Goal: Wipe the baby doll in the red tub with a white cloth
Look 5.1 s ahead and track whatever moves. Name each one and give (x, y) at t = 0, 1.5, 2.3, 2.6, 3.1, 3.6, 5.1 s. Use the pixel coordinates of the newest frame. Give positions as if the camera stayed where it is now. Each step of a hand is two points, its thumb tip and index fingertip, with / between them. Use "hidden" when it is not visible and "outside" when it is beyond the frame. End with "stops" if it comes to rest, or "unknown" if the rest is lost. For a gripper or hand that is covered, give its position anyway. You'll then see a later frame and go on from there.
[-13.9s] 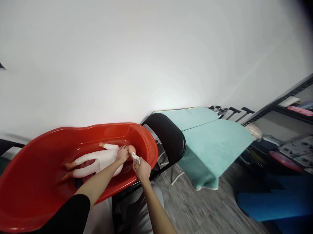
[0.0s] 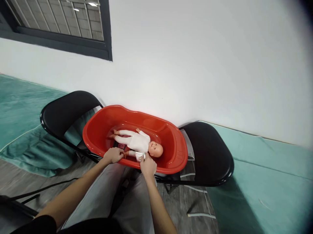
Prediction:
white cloth: (140, 157) (145, 156) (145, 155) (143, 156) (140, 162) (140, 166) (139, 163)
left hand: (122, 155)/(124, 158) (122, 152)/(123, 153) (122, 152)/(123, 154) (121, 153)/(121, 155) (119, 160)/(120, 162) (118, 164)/(118, 166) (119, 162)/(120, 164)
right hand: (144, 158)/(144, 157) (147, 154)/(149, 154) (148, 156)/(149, 154) (146, 158)/(147, 156) (145, 164)/(145, 162) (144, 167)/(145, 165) (143, 165)/(143, 165)

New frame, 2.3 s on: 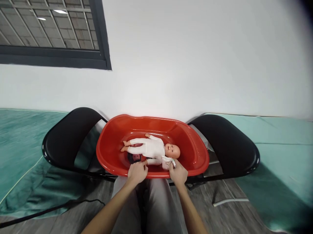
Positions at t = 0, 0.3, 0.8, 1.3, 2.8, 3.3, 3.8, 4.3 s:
white cloth: (168, 162) (167, 164) (166, 172) (166, 175) (164, 173) (165, 179) stops
red plastic tub: (152, 146) (151, 147) (149, 150) (149, 152) (149, 149) (149, 153) stops
left hand: (145, 166)/(146, 168) (144, 167)/(144, 170) (144, 176)/(144, 177) (144, 180)/(144, 183) (145, 178)/(145, 180) (144, 183)/(144, 185) stops
right hand: (172, 163)/(172, 160) (171, 165)/(170, 163) (172, 173)/(170, 170) (172, 176)/(170, 173) (170, 174)/(169, 173) (170, 179)/(169, 176) stops

